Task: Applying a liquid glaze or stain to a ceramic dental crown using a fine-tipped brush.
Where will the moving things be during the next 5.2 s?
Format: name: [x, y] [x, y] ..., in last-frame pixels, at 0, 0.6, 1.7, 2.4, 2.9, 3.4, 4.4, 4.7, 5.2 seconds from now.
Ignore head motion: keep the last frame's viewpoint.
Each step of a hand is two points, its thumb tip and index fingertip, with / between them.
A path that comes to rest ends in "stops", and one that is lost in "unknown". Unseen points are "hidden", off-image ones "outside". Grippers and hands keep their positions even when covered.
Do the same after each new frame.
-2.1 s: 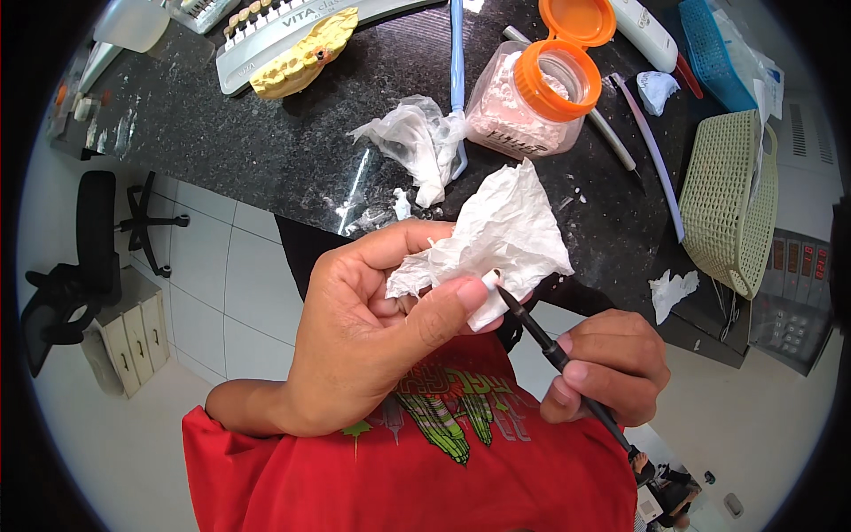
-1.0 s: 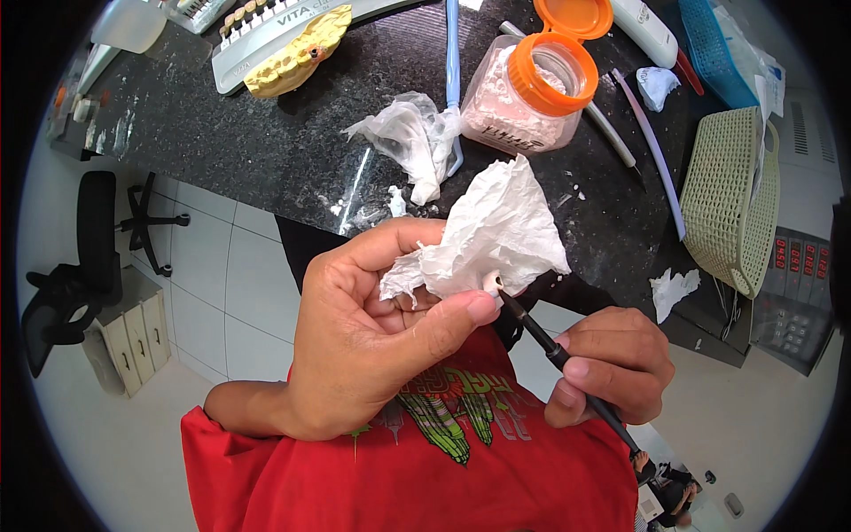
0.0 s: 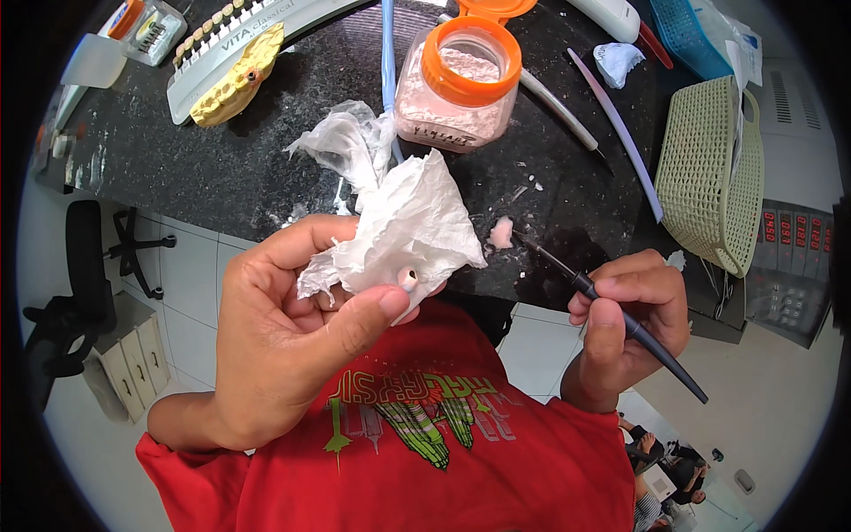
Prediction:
black fine-tipped brush: [610, 310] [611, 335] [529, 354] [527, 354] [527, 358] [527, 357] [534, 355] [529, 353] [547, 354]
white tissue paper: [403, 234] [420, 234] stops
ceramic dental crown: [408, 278] [426, 275] stops
left hand: [392, 297]/[380, 234] [410, 291]/[396, 231] [417, 297]/[402, 235] [418, 297]/[399, 233] [418, 298]/[401, 235] [417, 295]/[402, 233] [409, 289]/[401, 242] [407, 290]/[399, 243] [409, 289]/[400, 233]
right hand: [594, 296]/[608, 282] [588, 360]/[623, 339] [507, 374]/[533, 361] [506, 381]/[532, 361] [508, 382]/[531, 364] [511, 378]/[532, 363] [511, 380]/[539, 359] [511, 374]/[533, 358] [524, 370]/[556, 357]

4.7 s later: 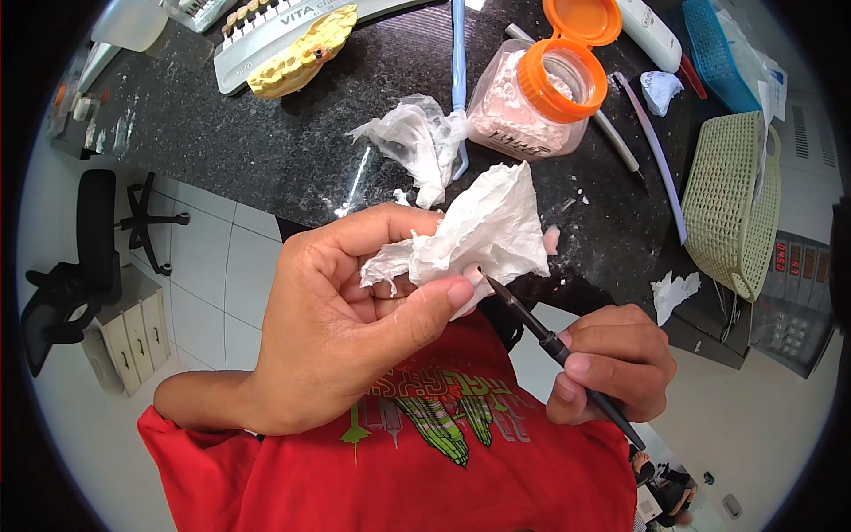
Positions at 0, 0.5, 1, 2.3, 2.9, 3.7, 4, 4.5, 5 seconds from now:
black fine-tipped brush: [564, 356] [581, 358] [598, 355] [568, 349] [567, 348] [568, 350] [568, 348] [566, 352] hidden
ceramic dental crown: [473, 273] [471, 273] [473, 268] [475, 264] [476, 264] [477, 263] [477, 262] [476, 264] [472, 253]
left hand: [458, 287]/[451, 240] [462, 286]/[453, 231] [444, 257]/[460, 223] [456, 287]/[457, 226] unknown
right hand: [544, 376]/[570, 361] [557, 373]/[591, 361] [575, 368]/[607, 359] [565, 367]/[585, 346] [562, 367]/[581, 345] [549, 362]/[575, 351] stops

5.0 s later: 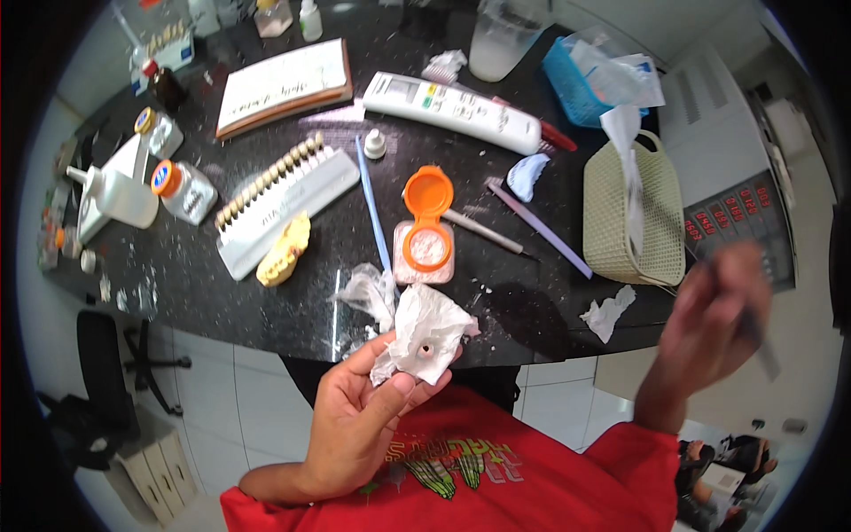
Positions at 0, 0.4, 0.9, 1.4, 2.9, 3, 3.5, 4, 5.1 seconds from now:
black fine-tipped brush: [735, 309] outside [593, 344] [527, 392] [527, 337] [527, 337] [533, 339] [550, 348] [510, 335]
white tissue paper: [425, 334] [403, 350] [322, 324] [355, 339] [432, 346] [433, 345] [432, 341] [429, 342] [416, 329]
ceramic dental crown: [425, 351] [404, 367] [328, 342] [359, 361] hidden [453, 365] [455, 365] [440, 366] [431, 355]
left hand: [411, 376]/[418, 329] [378, 399]/[393, 341] [301, 377]/[319, 319] [330, 392]/[348, 332] unknown
right hand: [729, 307]/[718, 262] outside/[560, 1] [589, 334]/[606, 299] [509, 398]/[512, 378] [436, 381]/[487, 357] [436, 385]/[490, 358] [443, 381]/[488, 363] [444, 419]/[508, 383] [430, 377]/[477, 355]

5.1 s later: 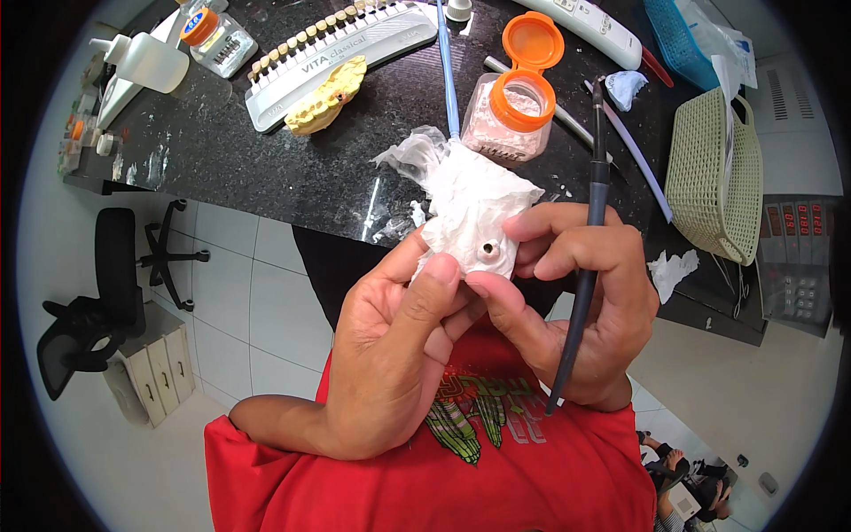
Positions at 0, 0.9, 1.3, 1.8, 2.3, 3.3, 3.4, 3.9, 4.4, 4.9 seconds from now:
black fine-tipped brush: [592, 247] [638, 277] [609, 266] [628, 263] [632, 261] [620, 276] [620, 276] [650, 279] [655, 285] [634, 286]
white tissue paper: [476, 213] [484, 258] [483, 259] [488, 265] [494, 276] [483, 268] [486, 271] [485, 281] [469, 273] [479, 269]
ceramic dental crown: [488, 251] [502, 281] [509, 282] [521, 280] [528, 283] [513, 284] [517, 286] [514, 292] [494, 283] [501, 280]
left hand: [444, 256]/[472, 212] [470, 255]/[495, 214] [481, 271]/[485, 213] [494, 296]/[497, 232] [495, 292]/[505, 233] [499, 302]/[501, 234] [503, 304]/[503, 235] [511, 300]/[510, 241] [492, 275]/[489, 237] [502, 264]/[493, 241]
right hand: [478, 282]/[549, 261] [500, 333]/[588, 312] [494, 301]/[566, 291] [510, 295]/[576, 286] [524, 285]/[585, 282] [502, 311]/[575, 304] [504, 310]/[575, 304] [582, 385]/[603, 311] [642, 283]/[643, 242] [602, 276]/[616, 258]

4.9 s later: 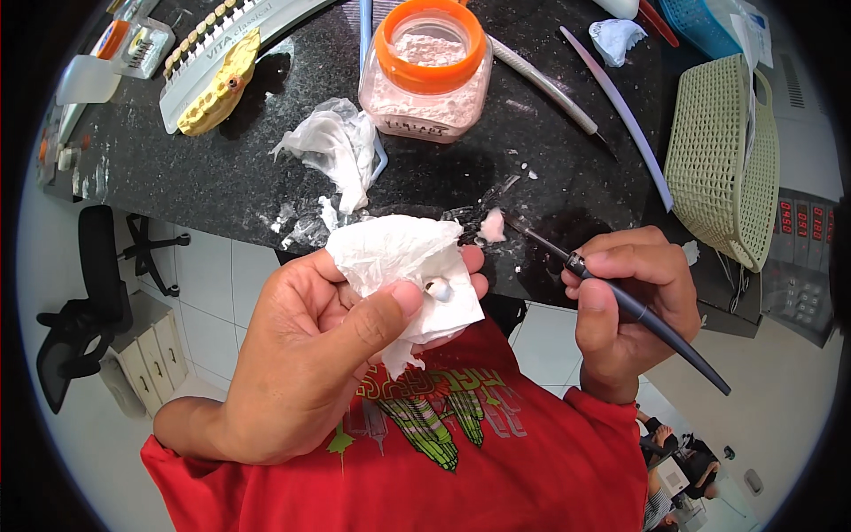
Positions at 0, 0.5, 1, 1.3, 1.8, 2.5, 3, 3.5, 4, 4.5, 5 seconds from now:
black fine-tipped brush: [618, 295] [617, 296] [612, 327] [572, 366] [565, 360] [561, 361] [561, 367] [580, 363] [559, 366] [557, 372] [576, 368]
white tissue paper: [410, 275] [410, 272] [414, 269] [424, 273] [423, 271] [425, 271] [426, 271] [427, 278] [421, 279] stops
ceramic dental crown: [437, 289] [440, 286] [448, 285] [456, 289] [457, 286] [457, 286] [457, 287] [460, 293] [456, 291] stops
left hand: [427, 278]/[438, 232] [432, 278]/[441, 232] [445, 311]/[445, 235] [441, 319]/[448, 244] [435, 319]/[445, 241] unknown
right hand: [578, 278]/[598, 258] [580, 282]/[599, 262] [601, 368]/[620, 339] [553, 373]/[583, 363] [548, 366]/[571, 357] [542, 365]/[567, 357] [542, 368]/[563, 364] [561, 372]/[589, 364] [541, 372]/[560, 365] [537, 374]/[558, 368] [555, 373]/[576, 366]

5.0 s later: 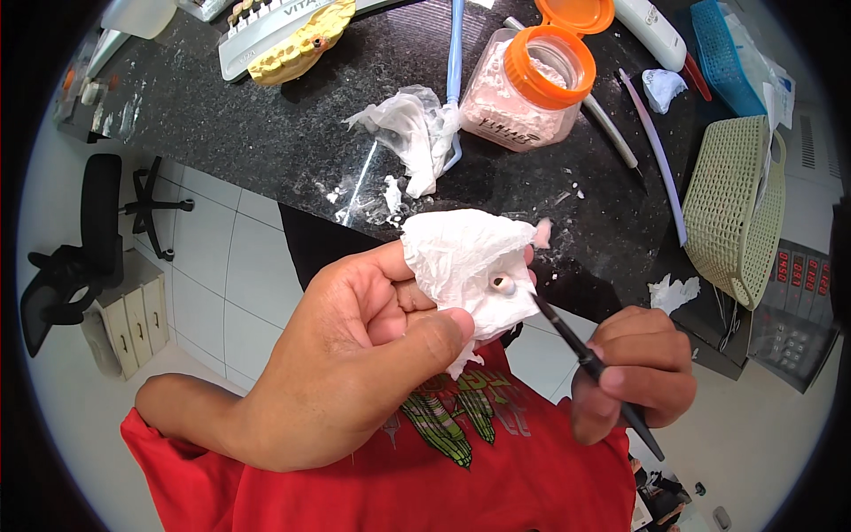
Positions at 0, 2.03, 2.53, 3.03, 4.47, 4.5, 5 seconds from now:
black fine-tipped brush: [598, 371] [606, 344] [607, 342] [610, 339] [607, 345] stops
right hand: [577, 376]/[600, 369] [590, 357]/[616, 330] [590, 353]/[618, 328] [592, 353]/[618, 326] [588, 361]/[614, 331] stops

